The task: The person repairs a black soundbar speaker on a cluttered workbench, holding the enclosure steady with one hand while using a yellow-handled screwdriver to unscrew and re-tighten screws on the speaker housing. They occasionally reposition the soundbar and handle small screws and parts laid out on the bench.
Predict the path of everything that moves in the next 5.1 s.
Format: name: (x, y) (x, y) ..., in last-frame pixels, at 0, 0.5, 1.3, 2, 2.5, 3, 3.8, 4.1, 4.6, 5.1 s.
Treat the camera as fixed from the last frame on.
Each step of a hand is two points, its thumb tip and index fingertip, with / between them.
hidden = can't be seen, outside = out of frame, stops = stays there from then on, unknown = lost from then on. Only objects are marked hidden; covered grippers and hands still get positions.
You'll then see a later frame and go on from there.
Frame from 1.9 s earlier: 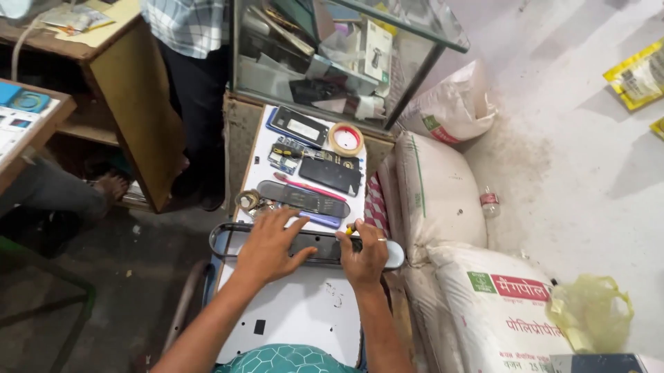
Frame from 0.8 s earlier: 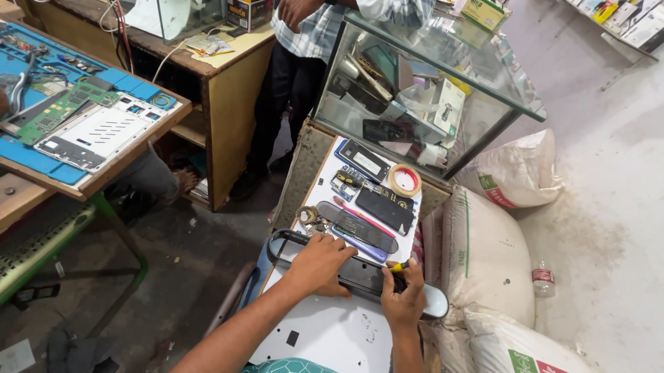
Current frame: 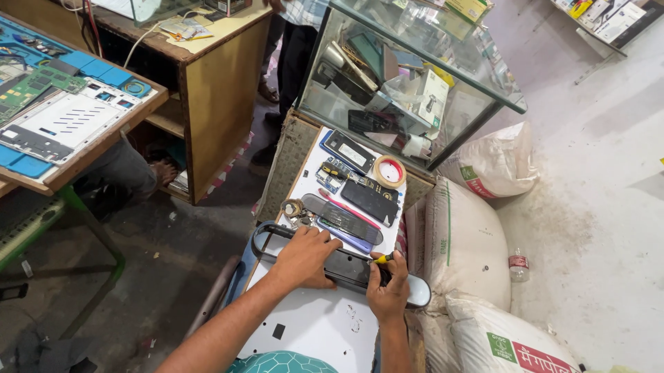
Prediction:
black soundbar speaker: (341, 266) (327, 260) (309, 248) (303, 242) (305, 243) (305, 245) (307, 242) stops
yellow-handled screwdriver: (382, 259) (368, 253) (351, 240) (344, 234) (347, 238) (350, 238) (347, 234) stops
left hand: (331, 290)/(336, 245) (319, 285)/(325, 239) (300, 272)/(308, 228) (294, 267)/(301, 223) (296, 266)/(303, 223) (295, 269)/(303, 225) (298, 265)/(304, 222) stops
right hand: (374, 264)/(396, 252) (361, 260)/(381, 247) (344, 247)/(365, 233) (336, 240)/(355, 228) (334, 237)/(356, 232) (339, 240)/(362, 232) (336, 238)/(357, 226) (338, 237)/(360, 228) stops

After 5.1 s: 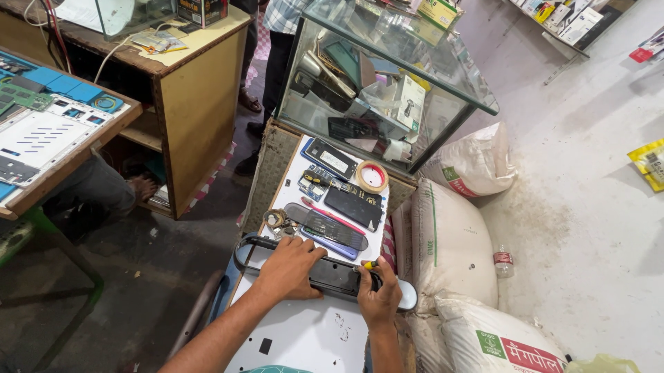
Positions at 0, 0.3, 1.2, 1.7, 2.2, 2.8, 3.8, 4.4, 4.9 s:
right hand: (361, 268)/(380, 259) (360, 269)/(379, 261) (359, 265)/(377, 259) (360, 262)/(374, 254) (352, 260)/(371, 252) (352, 261)/(367, 253) (349, 265)/(366, 255) (350, 264)/(366, 258) (355, 264)/(371, 256)

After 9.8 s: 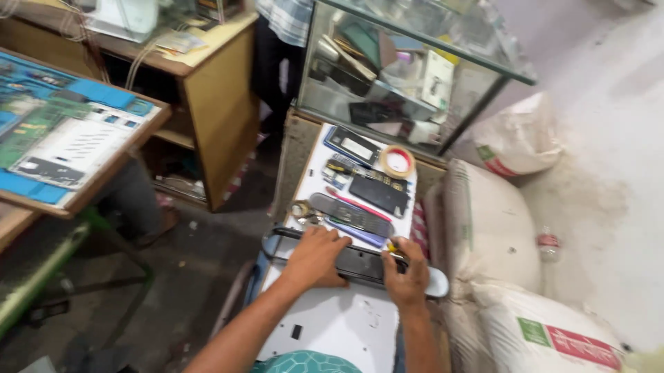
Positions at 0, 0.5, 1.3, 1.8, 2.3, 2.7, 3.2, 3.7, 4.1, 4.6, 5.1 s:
yellow-handled screwdriver: (392, 247) (404, 254) (401, 257) (398, 259) (397, 250) (394, 250) (394, 254) (393, 254) (403, 254) (400, 253) (390, 252)

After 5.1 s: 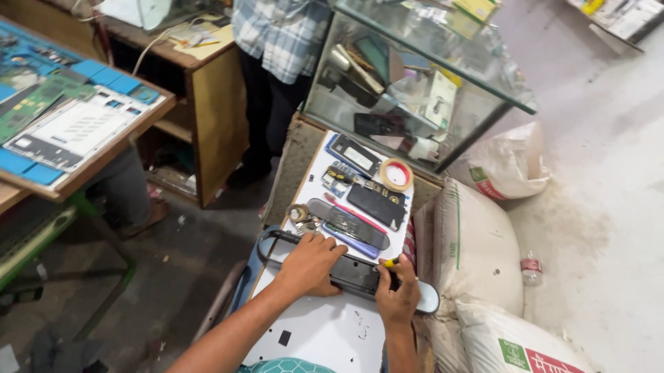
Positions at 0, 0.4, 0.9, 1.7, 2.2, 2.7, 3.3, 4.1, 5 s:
black soundbar speaker: (348, 273) (350, 270) (343, 271) (354, 276) (353, 278) (359, 272) (351, 286) (355, 270) (361, 270)
yellow-handled screwdriver: (389, 263) (388, 260) (384, 262) (413, 270) (398, 259) (411, 256) (376, 262) (364, 244) (373, 245)
left hand: (339, 294)/(345, 250) (340, 291)/(348, 244) (334, 293)/(340, 247) (347, 299)/(354, 252) (356, 279)/(353, 266) (360, 257)/(360, 254) (320, 303)/(323, 250) (324, 284)/(325, 231) (330, 281)/(333, 228)
right hand: (382, 266)/(402, 256) (378, 262)/(402, 253) (374, 265)/(397, 252) (402, 270)/(441, 260) (384, 261)/(427, 246) (395, 254)/(443, 242) (363, 262)/(398, 247) (352, 245)/(380, 228) (359, 246)/(390, 233)

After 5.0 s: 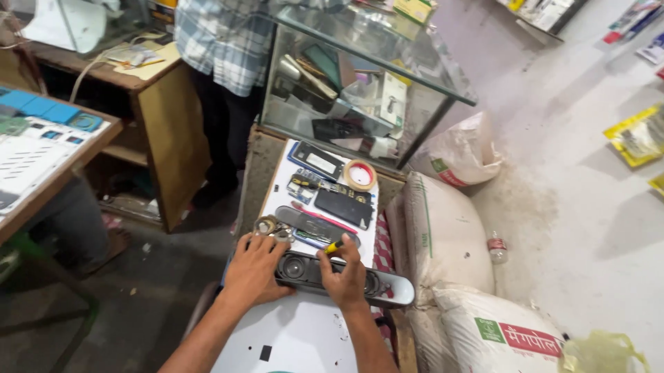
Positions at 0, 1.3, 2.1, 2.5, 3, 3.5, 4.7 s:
yellow-handled screwdriver: (331, 249) (342, 255) (314, 250) (316, 250) (315, 249) (311, 252) (308, 254)
left hand: (295, 293)/(290, 239) (293, 303)/(284, 252) (292, 297)/(285, 243) (293, 295)/(284, 242) stops
right hand: (319, 252)/(345, 234) (329, 257)/(361, 237) (305, 256)/(319, 237) (309, 250)/(320, 235) (302, 252)/(322, 237) (302, 257)/(316, 245) (300, 256)/(315, 245)

